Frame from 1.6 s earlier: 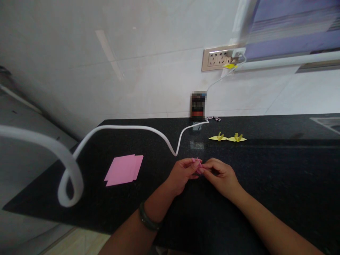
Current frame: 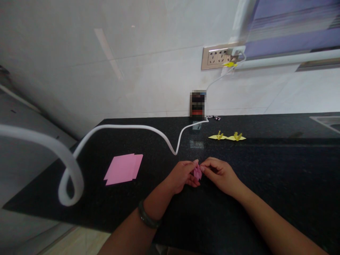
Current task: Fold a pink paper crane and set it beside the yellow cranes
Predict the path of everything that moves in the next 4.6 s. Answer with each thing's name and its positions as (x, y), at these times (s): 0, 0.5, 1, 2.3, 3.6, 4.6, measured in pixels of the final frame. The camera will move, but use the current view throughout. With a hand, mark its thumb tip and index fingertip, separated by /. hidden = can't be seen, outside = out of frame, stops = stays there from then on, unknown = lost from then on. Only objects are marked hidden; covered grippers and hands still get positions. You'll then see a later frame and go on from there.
right hand: (203, 169)/(200, 172) (203, 169)/(200, 174) (204, 169)/(201, 175) (205, 170)/(201, 173) (204, 168)/(201, 171) (205, 164)/(204, 165)

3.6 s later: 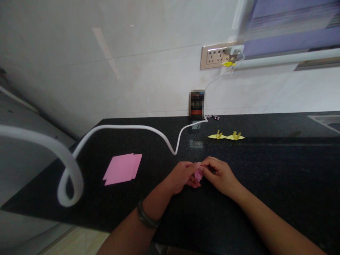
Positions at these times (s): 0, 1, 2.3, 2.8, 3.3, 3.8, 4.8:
left hand: (200, 162)/(202, 172) (199, 163)/(203, 169) (201, 166)/(203, 168) (200, 164)/(201, 161) (199, 163)/(200, 165) (197, 161)/(198, 166) (201, 166)/(199, 157)

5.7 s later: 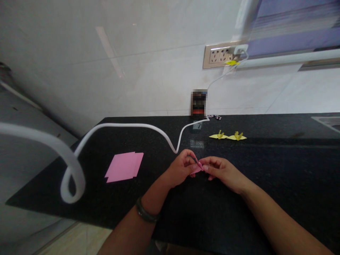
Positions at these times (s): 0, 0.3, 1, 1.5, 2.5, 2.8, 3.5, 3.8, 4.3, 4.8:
pink paper crane: (199, 167) (200, 169) (201, 173) (202, 172) (203, 165) (204, 166) (206, 168) stops
left hand: (200, 167)/(196, 159) (200, 168)/(199, 161) (204, 173)/(200, 182) (202, 172)/(200, 181) (196, 161)/(199, 173) (199, 165)/(203, 175) (198, 166)/(202, 178) stops
right hand: (204, 168)/(198, 163) (203, 171)/(197, 165) (204, 173)/(204, 181) (204, 172)/(205, 182) (207, 167)/(208, 175) (208, 167)/(204, 176) (209, 172)/(202, 179) (210, 173)/(203, 179) (210, 173)/(206, 181) (210, 172)/(207, 181)

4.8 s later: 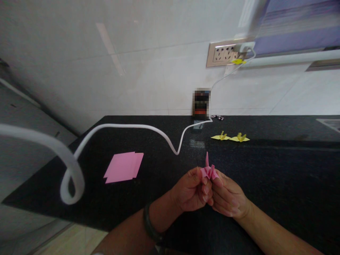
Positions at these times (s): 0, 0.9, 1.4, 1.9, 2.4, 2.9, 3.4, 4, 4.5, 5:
pink paper crane: (209, 171) (209, 166) (204, 162) (204, 160) (200, 160) (195, 161) (193, 173) (214, 133) (211, 135) (208, 136)
left hand: (201, 170)/(205, 183) (200, 162)/(199, 171) (195, 159)/(194, 166) (194, 157)/(194, 167) (190, 154)/(189, 162) (187, 154)/(190, 157) (189, 161)/(186, 167) (183, 152)/(183, 158) (185, 153)/(185, 160) (186, 154)/(186, 160)
right hand: (213, 176)/(210, 185) (214, 165)/(222, 177) (215, 161)/(216, 169) (217, 157)/(216, 164) (213, 160)/(212, 168) (218, 155)/(214, 162) (203, 167)/(200, 167) (218, 130)/(223, 135) unknown

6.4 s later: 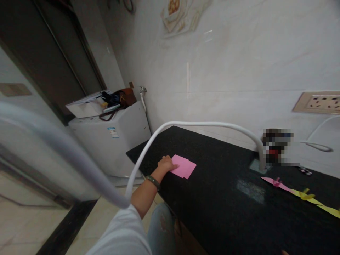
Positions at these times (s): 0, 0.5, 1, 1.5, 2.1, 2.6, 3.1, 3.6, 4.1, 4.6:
pink square paper sheet: (180, 166) (177, 162) (223, 175) (265, 205) (261, 197) (266, 201) (263, 202) stops
left hand: (180, 166)/(172, 160) (172, 157)/(171, 156) (213, 172)/(208, 179) (242, 181)/(256, 198) (250, 186)/(258, 191) (259, 197)/(258, 193) (259, 202)/(255, 197) (258, 200)/(255, 200) stops

